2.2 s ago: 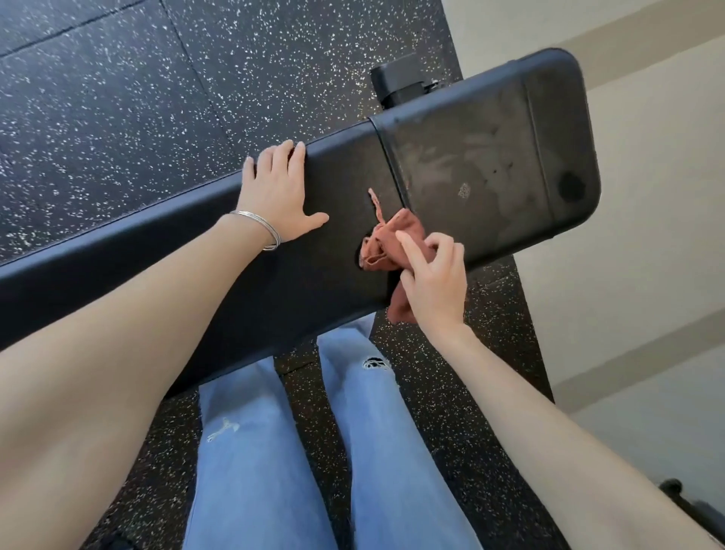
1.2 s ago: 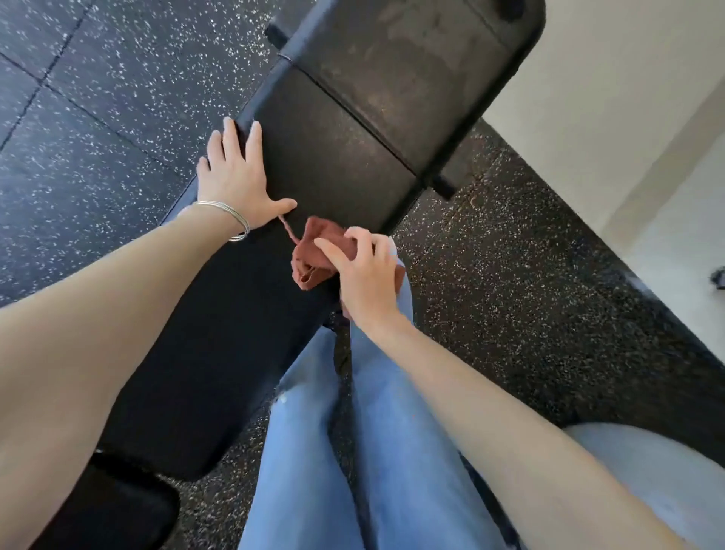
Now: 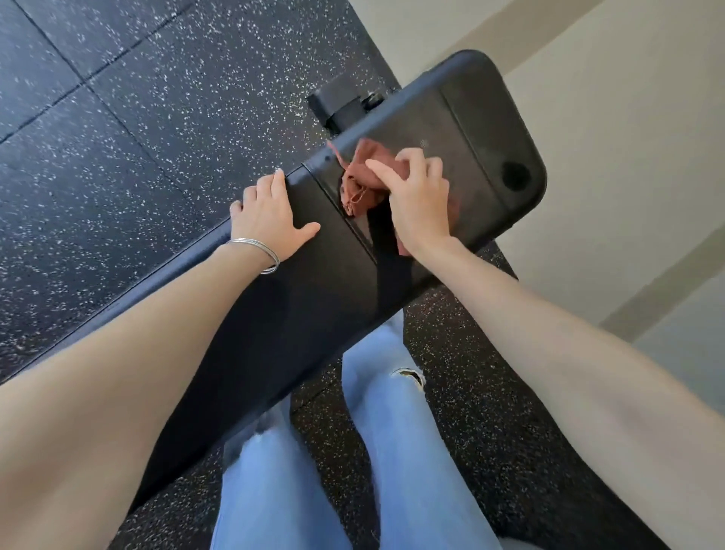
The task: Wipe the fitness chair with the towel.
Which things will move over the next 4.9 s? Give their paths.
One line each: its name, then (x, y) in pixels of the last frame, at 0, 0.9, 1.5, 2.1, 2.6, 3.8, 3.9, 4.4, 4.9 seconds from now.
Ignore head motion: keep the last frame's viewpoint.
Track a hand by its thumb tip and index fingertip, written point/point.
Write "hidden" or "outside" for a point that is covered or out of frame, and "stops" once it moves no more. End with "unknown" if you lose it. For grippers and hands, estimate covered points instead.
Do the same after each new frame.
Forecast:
reddish-brown towel: (376, 179) (317, 146) (368, 156) (426, 212) (442, 108) (484, 111) (481, 98) (439, 224) (483, 177)
left hand: (319, 222)/(276, 164) (331, 225)/(283, 166) (352, 202)/(303, 137) (364, 192)/(330, 126) (376, 182)/(336, 122) (388, 182)/(351, 114) (377, 195)/(344, 123) (341, 227)/(325, 151) (336, 230)/(324, 158)
right hand: (399, 185)/(376, 158) (335, 137)/(310, 127) (389, 161)/(360, 144) (448, 232)/(425, 205) (468, 115)/(442, 93) (517, 117)/(484, 95) (516, 112)/(483, 84) (456, 250)/(442, 217) (506, 200)/(494, 166)

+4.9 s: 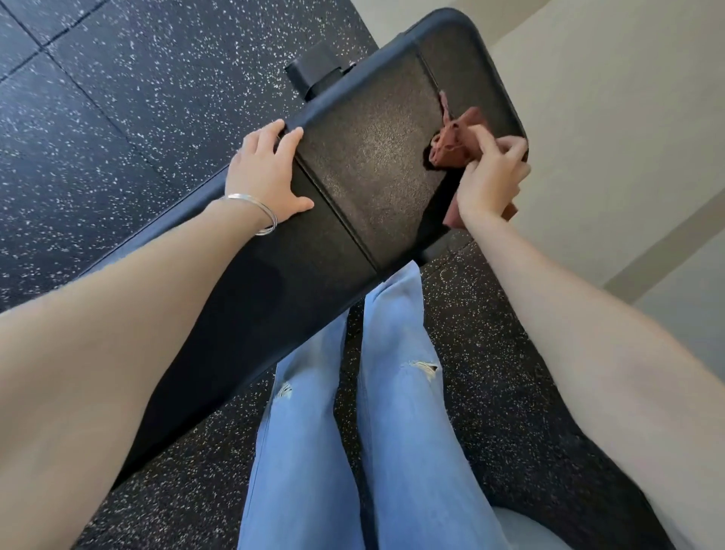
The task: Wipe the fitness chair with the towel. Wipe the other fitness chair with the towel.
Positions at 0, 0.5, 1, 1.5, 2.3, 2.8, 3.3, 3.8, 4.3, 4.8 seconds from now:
reddish-brown towel: (462, 145) (393, 180) (353, 172) (385, 74) hidden hidden hidden hidden hidden hidden
left hand: (311, 200)/(296, 123) (304, 179)/(293, 114) (300, 195)/(262, 136) (299, 174)/(228, 99) unknown
right hand: (486, 169)/(474, 133) (421, 188)/(398, 160) (382, 178)/(347, 150) (420, 83)/(378, 20) unknown

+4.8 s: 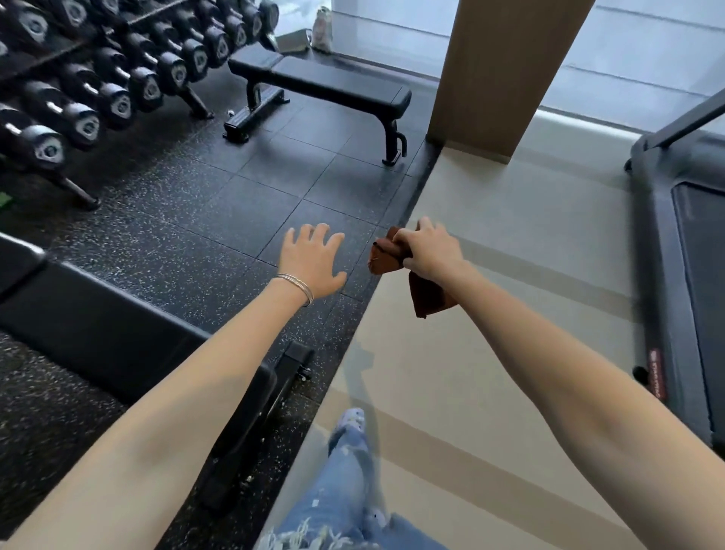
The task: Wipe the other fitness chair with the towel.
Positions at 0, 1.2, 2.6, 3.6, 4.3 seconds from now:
reddish-brown towel: (403, 261) (407, 74) (394, 21) (389, 52) (394, 86)
left hand: (345, 268)/(340, 228) (376, 79)/(365, 62) (368, 20)/(364, 14) (370, 46)/(372, 45) (377, 85)/(378, 80)
right hand: (404, 258)/(397, 239) (409, 69)/(401, 60) (397, 18)/(393, 15) (391, 52)/(390, 50) (398, 89)/(395, 85)

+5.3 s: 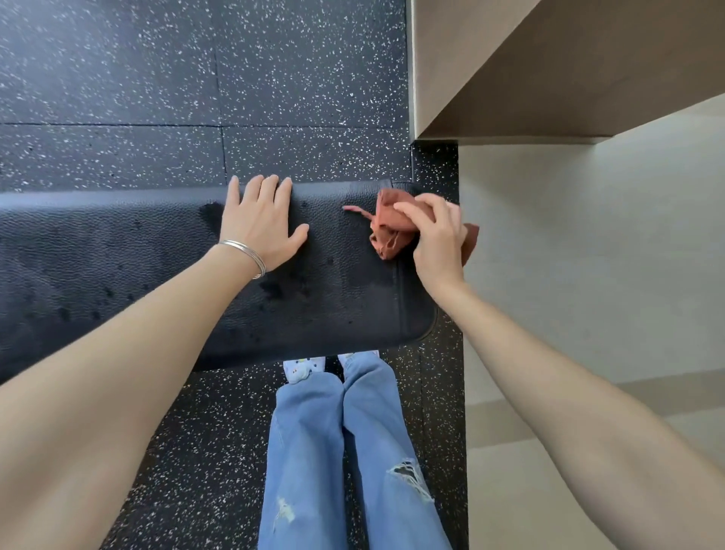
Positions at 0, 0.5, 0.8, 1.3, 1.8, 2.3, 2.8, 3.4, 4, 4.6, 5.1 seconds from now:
reddish-brown towel: (403, 225) (393, 302) (391, 229) (384, 335) (358, 211) (293, 182) (371, 191) (251, 190) (288, 233) (287, 275) (255, 315)
left hand: (305, 223)/(283, 178) (303, 226)/(286, 179) (294, 231)/(277, 181) (305, 235)/(277, 181) (273, 223)/(258, 174) (161, 225)/(154, 176) (150, 228)/(134, 179) (73, 223)/(77, 178) (101, 224)/(116, 180) (156, 236)/(172, 178) (229, 247)/(237, 181)
right hand: (431, 237)/(402, 207) (422, 332)/(409, 294) (414, 239)/(405, 205) (411, 357)/(390, 325) (376, 231)/(363, 198) (298, 195)/(310, 170) (382, 204)/(388, 180) (261, 224)/(262, 177) (292, 268)/(298, 223) (298, 298)/(296, 268) (270, 340)/(260, 305)

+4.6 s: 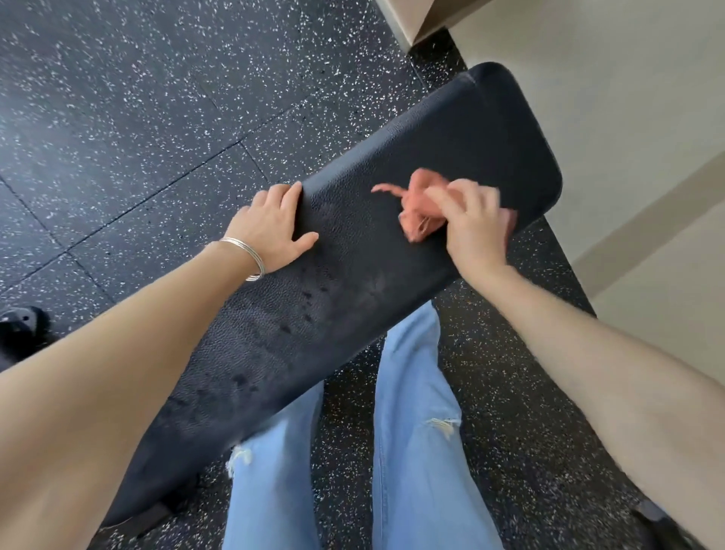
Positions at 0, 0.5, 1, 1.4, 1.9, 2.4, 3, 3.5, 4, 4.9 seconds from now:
reddish-brown towel: (431, 204) (425, 251) (459, 229) (520, 166) (362, 291) (389, 236) (275, 204) (255, 260) (324, 295) (338, 335)
left hand: (316, 230)/(295, 178) (372, 208)/(347, 149) (370, 214)/(352, 153) (362, 221)/(343, 157) (309, 246)/(287, 183) (243, 286)/(212, 231) (233, 292)/(185, 259) (231, 335)/(178, 309) (212, 390)/(157, 363) (250, 417)/(192, 415)
right hand: (455, 215)/(433, 195) (450, 263)/(421, 242) (471, 247)/(464, 221) (546, 184)/(533, 157) (383, 313)/(367, 288) (408, 264)/(399, 226) (291, 202)/(253, 194) (288, 253)/(236, 254) (349, 283)/(305, 296) (340, 339)/(335, 347)

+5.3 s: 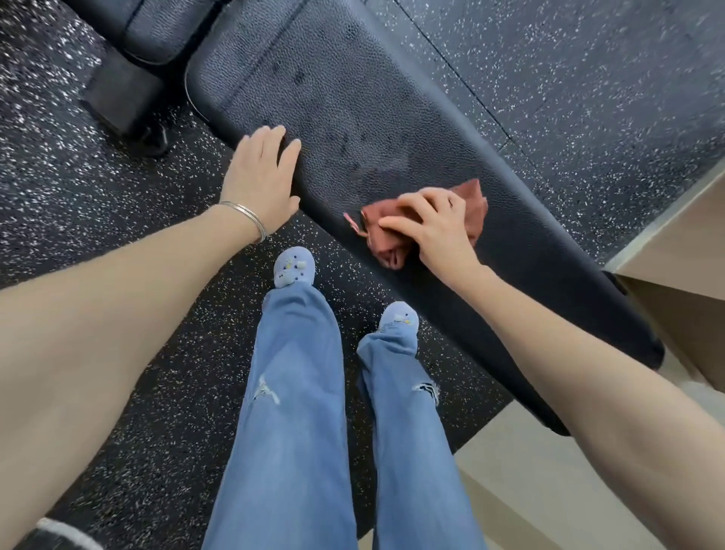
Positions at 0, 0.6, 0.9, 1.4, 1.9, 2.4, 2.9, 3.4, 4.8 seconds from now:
reddish-brown towel: (406, 225) (334, 178) (403, 247) (348, 50) (442, 166) outside (415, 83) (284, 29) (289, 151)
left hand: (296, 193)/(291, 132) (243, 160)/(246, 104) (261, 148)/(263, 86) (265, 116)/(265, 50) (300, 69)/outside (295, 62)/outside (278, 62)/outside (199, 93)/(197, 29) (152, 67)/outside
right hand: (416, 227)/(390, 224) (340, 182)/(312, 175) (423, 256)/(392, 234) (375, 57)/(334, 37) (471, 175)/(425, 152) outside (446, 89)/(405, 68) (296, 34)/(267, 14) (294, 156)/(271, 141)

